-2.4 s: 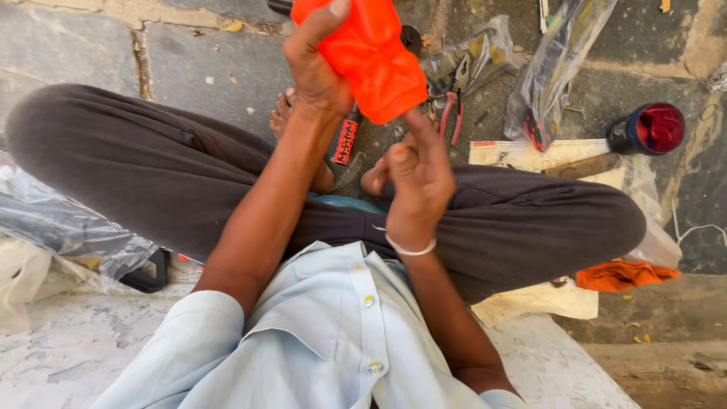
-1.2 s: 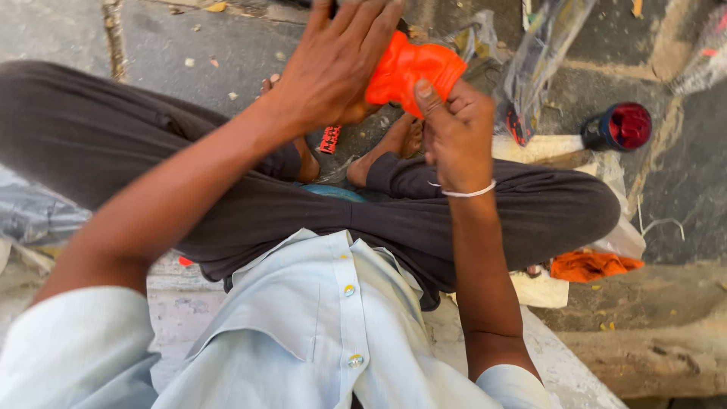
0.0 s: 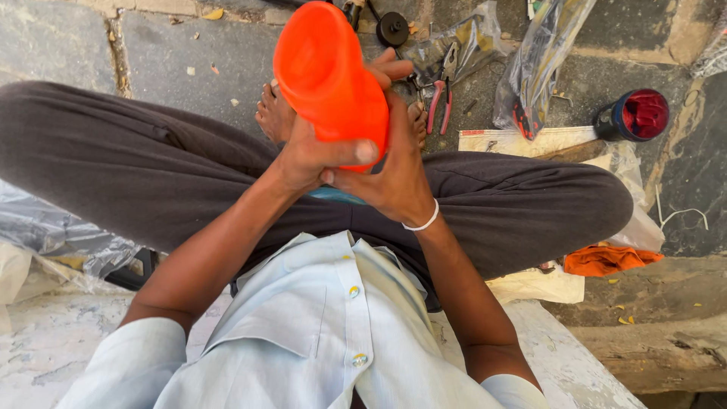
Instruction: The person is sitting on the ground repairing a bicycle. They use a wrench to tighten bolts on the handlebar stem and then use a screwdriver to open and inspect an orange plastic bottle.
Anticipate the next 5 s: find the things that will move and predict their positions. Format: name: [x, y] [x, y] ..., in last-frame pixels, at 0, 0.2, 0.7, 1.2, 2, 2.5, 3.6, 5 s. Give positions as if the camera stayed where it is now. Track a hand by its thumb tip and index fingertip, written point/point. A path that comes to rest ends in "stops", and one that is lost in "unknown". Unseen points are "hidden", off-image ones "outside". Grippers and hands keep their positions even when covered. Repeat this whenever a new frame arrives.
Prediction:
orange plastic bottle: [334, 91] [391, 202] [395, 227] [306, 85] [339, 75] [362, 197] [262, 124] [285, 192]
left hand: [378, 158]/[389, 84] [388, 226]/[404, 122] [391, 230]/[390, 165] [326, 121]/[341, 80] [334, 71]/[369, 61] [362, 239]/[360, 158] [237, 102]/[260, 92] [285, 160]/[279, 153]
right hand: [329, 176]/[371, 88] [369, 164]/[395, 99] [358, 221]/[380, 184] [352, 170]/[366, 122] [346, 94]/[402, 54] [337, 192]/[369, 157] [721, 237]/[721, 232] [552, 193]/[546, 190]

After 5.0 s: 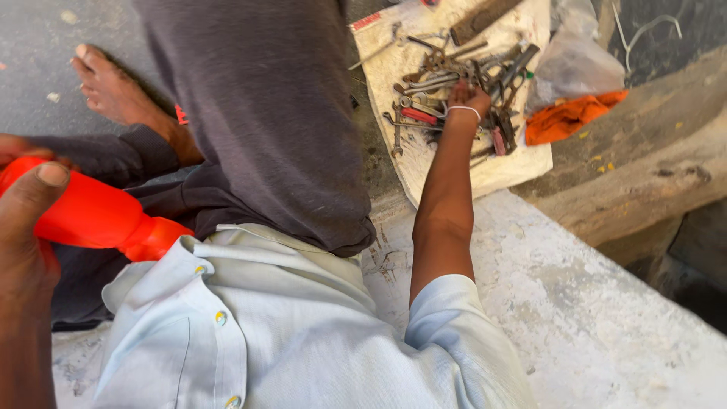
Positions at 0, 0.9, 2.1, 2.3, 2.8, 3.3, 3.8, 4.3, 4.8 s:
orange plastic bottle: [89, 214] hidden outside outside outside outside outside outside outside
pink-handled screwdriver: hidden hidden [301, 182] [255, 178] hidden hidden hidden hidden hidden
right hand: [482, 83]/[475, 81] [253, 275]/[243, 227] [300, 212]/[318, 186] [251, 200]/[272, 185] [251, 206]/[278, 213] [288, 214]/[312, 200] [237, 220]/[264, 186] [272, 209]/[297, 196] [283, 209]/[306, 218]

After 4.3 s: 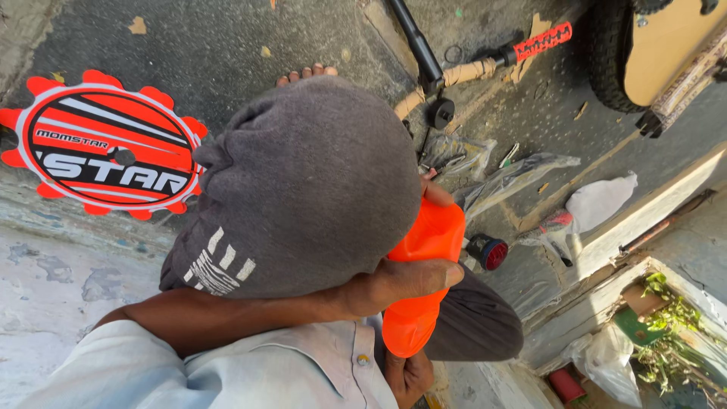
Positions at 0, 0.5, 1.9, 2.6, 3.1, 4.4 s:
orange plastic bottle: [423, 273] [431, 275] [435, 267] [438, 275] [445, 239] [530, 240]
pink-handled screwdriver: hidden hidden hidden hidden [415, 287] [399, 238]
left hand: [454, 280]/[448, 202] [461, 283]/[457, 206] [463, 283]/[453, 200] [465, 255]/[457, 172] [478, 208]/[484, 157] [552, 265]/[524, 242]
right hand: [402, 342]/[399, 333] [398, 341]/[389, 345] [391, 328]/[375, 335] [399, 313]/[389, 322] [427, 317]/[418, 332] [396, 279]/[367, 277]

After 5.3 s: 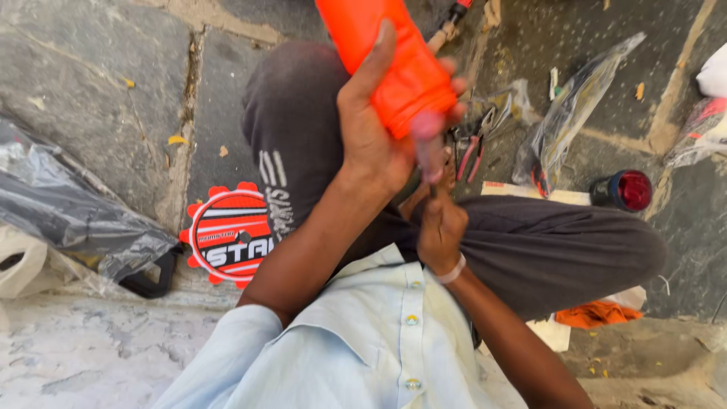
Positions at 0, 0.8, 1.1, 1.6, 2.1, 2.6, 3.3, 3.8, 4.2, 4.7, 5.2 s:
orange plastic bottle: [381, 48] [389, 48] [371, 34] outside outside [373, 0] [381, 8] outside [400, 25] [398, 54] [369, 59]
pink-handled screwdriver: [433, 180] [421, 147] [405, 147] [405, 107] [400, 119] [395, 104] [391, 117] [407, 120] [425, 144] [421, 149] [392, 145]
left hand: [373, 28]/[424, 42] [361, 53]/[426, 37] [380, 40]/[399, 17] outside outside outside outside outside [389, 15]/[449, 2] [370, 33]/[422, 22] [376, 36]/[387, 30]
right hand: [428, 197]/[434, 192] [439, 183]/[431, 212] [435, 195]/[422, 218] [426, 166]/[408, 195] [407, 141]/[392, 167] [408, 146]/[399, 181] [396, 140]/[376, 164] [432, 164]/[415, 147] [440, 174]/[420, 179] [440, 174]/[422, 190] [408, 163]/[398, 196]

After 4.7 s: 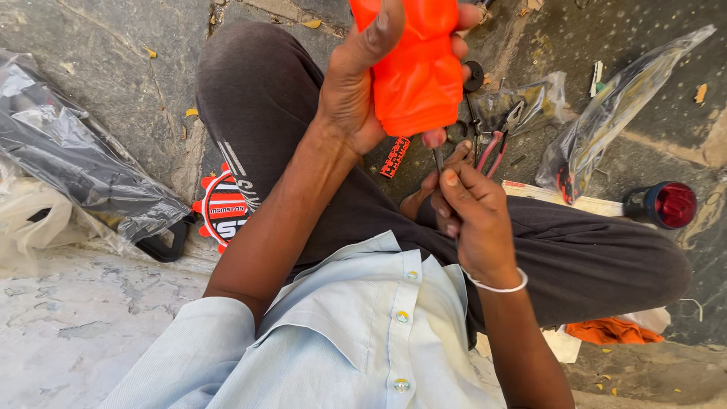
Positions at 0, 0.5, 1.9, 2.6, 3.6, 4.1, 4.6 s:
orange plastic bottle: [411, 45] [385, 51] [387, 46] [391, 44] [379, 28] [391, 30] [377, 32]
pink-handled screwdriver: [436, 148] [407, 142] [412, 138] [412, 147] [414, 155] [409, 150] [458, 140]
left hand: [381, 22]/[440, 13] [392, 27]/[406, 22] [371, 9]/[400, 18] outside/[396, 8] [402, 12]/[407, 6] outside/[413, 4] [366, 5]/outside
right hand: [453, 174]/[434, 190] [422, 161]/[410, 194] [413, 162]/[396, 196] [416, 164]/[408, 192] [419, 174]/[404, 207] [406, 171]/[380, 192] [462, 162]/[460, 157]

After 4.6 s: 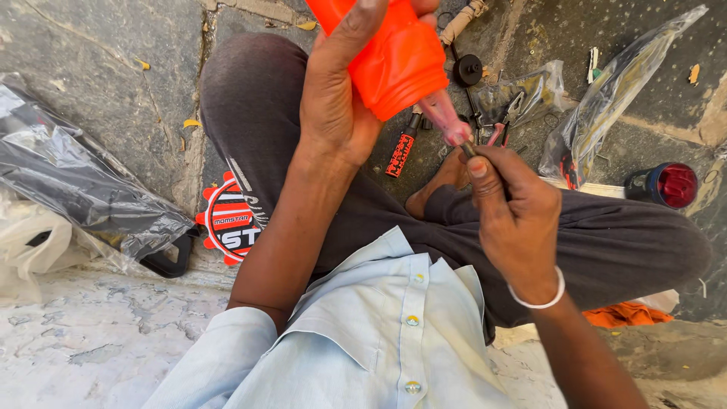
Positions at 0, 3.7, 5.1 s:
orange plastic bottle: [377, 34] hidden [333, 48]
pink-handled screwdriver: [462, 141] [416, 109] [422, 159]
right hand: [468, 164]/[464, 158] [436, 127]/[433, 96] [433, 185]/[433, 165]

